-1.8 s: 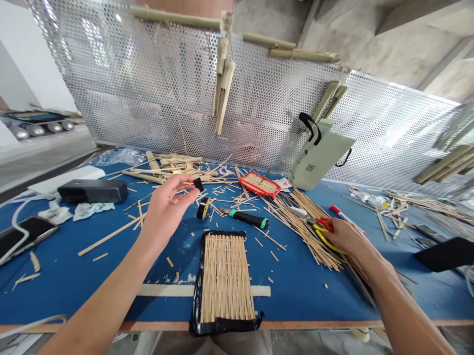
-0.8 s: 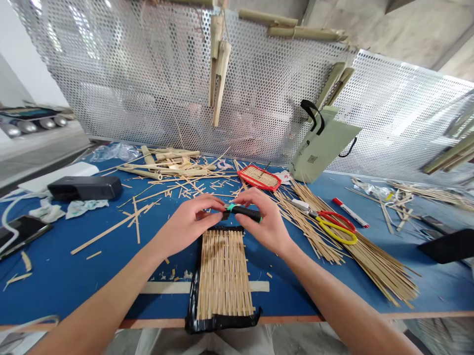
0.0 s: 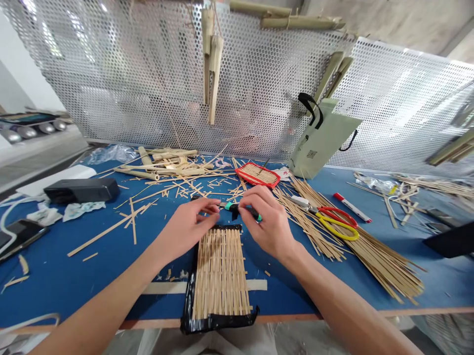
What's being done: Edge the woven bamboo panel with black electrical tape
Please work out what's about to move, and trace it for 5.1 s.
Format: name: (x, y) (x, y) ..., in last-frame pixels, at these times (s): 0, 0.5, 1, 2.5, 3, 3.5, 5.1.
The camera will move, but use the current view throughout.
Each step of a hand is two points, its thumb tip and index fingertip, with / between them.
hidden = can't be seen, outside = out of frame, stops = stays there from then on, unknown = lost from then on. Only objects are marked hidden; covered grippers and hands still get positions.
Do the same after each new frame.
woven bamboo panel with black edging: (220, 275) (220, 276) (222, 285) (226, 272) (226, 268) (230, 266) (232, 262)
short piece of black tape: (234, 211) (229, 198) (223, 210) (244, 264) (244, 255) (247, 253) (242, 255)
left hand: (224, 217)/(226, 210) (222, 238)/(220, 226) (219, 239)/(217, 232) (222, 270)/(228, 277) (216, 272)/(225, 284) (221, 265)/(226, 272) (222, 258)/(234, 264)
right hand: (243, 206)/(241, 212) (239, 223)/(233, 198) (236, 237)/(225, 212) (232, 278)/(255, 263) (230, 278)/(254, 248) (238, 270)/(265, 250) (248, 257)/(253, 267)

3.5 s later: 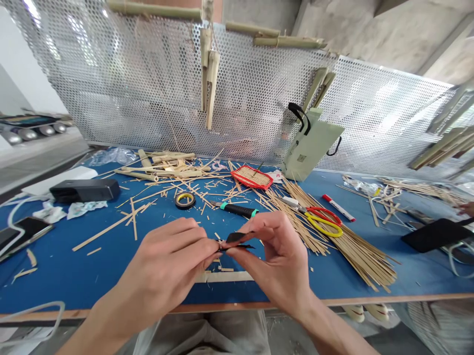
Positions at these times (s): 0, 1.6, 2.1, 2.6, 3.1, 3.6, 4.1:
woven bamboo panel with black edging: (221, 247) (221, 243) (222, 252) (215, 254) (200, 265) (198, 263) (199, 260)
short piece of black tape: (236, 238) (231, 239) (233, 248) (233, 258) (224, 286) (222, 289) (218, 289)
left hand: (214, 249)/(218, 255) (215, 242)/(224, 248) unknown
right hand: (228, 253)/(249, 234) (237, 243)/(239, 247) (236, 247)/(236, 248) (235, 256)/(238, 263) (229, 278)/(235, 290) (222, 284)/(230, 292) (226, 280)/(232, 275)

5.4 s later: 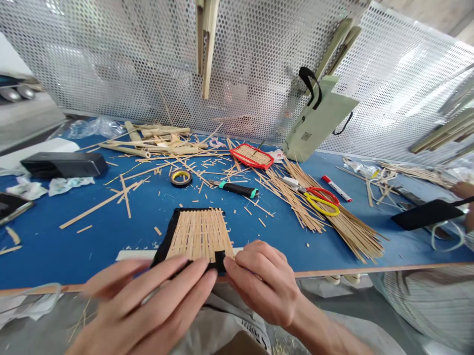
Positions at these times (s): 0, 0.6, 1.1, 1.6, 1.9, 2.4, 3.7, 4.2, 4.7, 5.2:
woven bamboo panel with black edging: (197, 238) (191, 233) (202, 199) (215, 204) (213, 207) (213, 210) (192, 187) (184, 191) (177, 188) (173, 180)
red and yellow handled scissors: (315, 198) (315, 198) (315, 198) (315, 198) (315, 198) (315, 198) (315, 198) (317, 198) (320, 205) (236, 230)
short piece of black tape: (220, 259) (201, 279) (202, 256) hidden hidden hidden (186, 223) (183, 220) (180, 215) (178, 214)
left hand: (183, 297)/(203, 287) (199, 277)/(202, 299) (202, 260)/(204, 273) (195, 249)/(198, 258) (198, 249)/(200, 263) (198, 241)/(192, 254) (182, 224)/(183, 230) (180, 221)/(185, 217) (178, 219)/(179, 217) (176, 218)/(176, 216)
right hand: (236, 270)/(220, 272) (222, 286)/(213, 288) (212, 251)/(209, 261) (208, 250)/(206, 255) (210, 247)/(209, 255) (209, 245)/(208, 251) (328, 200)/(326, 199) (325, 200)/(330, 200) (309, 217)/(303, 205) (235, 250)/(239, 228)

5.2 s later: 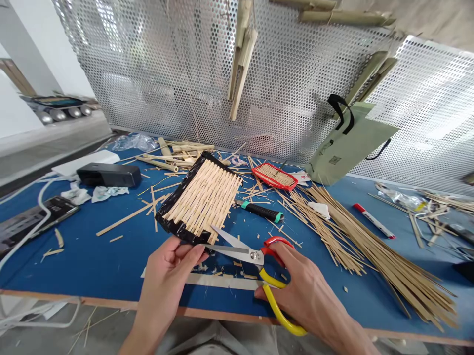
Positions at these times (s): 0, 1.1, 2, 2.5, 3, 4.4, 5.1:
woven bamboo panel with black edging: (203, 199) (204, 203) (223, 205) (262, 233) (253, 246) (250, 268) (248, 272)
red and yellow handled scissors: (263, 261) (259, 257) (335, 234) (347, 241) stops
left hand: (204, 241)/(202, 237) (210, 244)/(205, 241) (219, 232)/(218, 221) (229, 238)/(229, 242) unknown
right hand: (259, 284)/(264, 257) (259, 265)/(266, 257) (336, 231)/(340, 234) (242, 211)/(242, 194) (244, 211)/(246, 209) (222, 214)/(220, 218) (238, 222)/(229, 206)

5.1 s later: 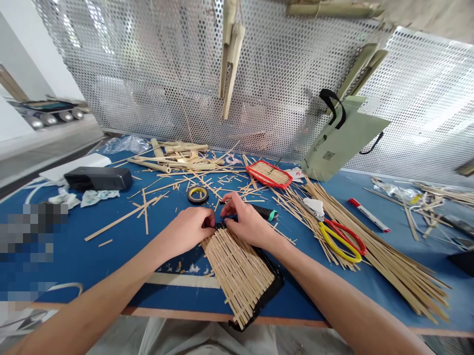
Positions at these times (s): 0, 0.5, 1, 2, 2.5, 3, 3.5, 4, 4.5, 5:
woven bamboo panel with black edging: (241, 271) (242, 281) (247, 281) (242, 280) (233, 279) (235, 296) (227, 291) (233, 297) (233, 295) (229, 291)
short piece of black tape: hidden hidden hidden (244, 198) (239, 189) (238, 202) (246, 186) (226, 204) (224, 205) (228, 206)
left hand: (214, 229)/(212, 229) (214, 227)/(212, 236) (221, 250)/(215, 235) (239, 242)/(235, 260) (230, 232)/(233, 240) (225, 230)/(217, 256) (223, 226)/(214, 245) (228, 239)/(200, 250) (227, 237)/(208, 245) (226, 230)/(210, 244)
right hand: (231, 221)/(221, 205) (228, 231)/(220, 216) (230, 233)/(220, 221) (243, 232)/(251, 202) (240, 233)/(245, 191) (230, 229)/(245, 200) (232, 222)/(247, 190) (223, 230)/(228, 205) (223, 226)/(228, 203) (225, 225)/(230, 206)

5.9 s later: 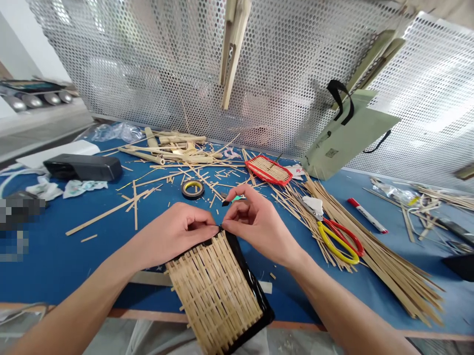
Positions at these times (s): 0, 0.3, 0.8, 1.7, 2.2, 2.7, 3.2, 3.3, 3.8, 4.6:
woven bamboo panel with black edging: (218, 289) (213, 297) (224, 289) (219, 291) (219, 292) (216, 290) (215, 299) (214, 303) (220, 303) (218, 247)
short piece of black tape: (225, 203) (222, 207) (227, 199) (220, 221) (219, 221) (217, 223) hidden hidden hidden hidden
left hand: (219, 230)/(205, 245) (220, 233)/(207, 248) (217, 230)/(205, 246) (218, 228)/(204, 243) (216, 231)/(200, 245) (214, 228)/(199, 244) (218, 235)/(202, 249) (219, 237)/(201, 249) (220, 237)/(199, 247) (204, 200)/(196, 215)
right hand: (223, 226)/(228, 205) (222, 228)/(225, 208) (224, 222)/(228, 201) (219, 222)/(222, 221) (219, 223)/(223, 208) (219, 221)/(217, 225) (220, 229)/(227, 242) (219, 235)/(233, 245) (225, 209)/(229, 235) (230, 225)/(254, 229)

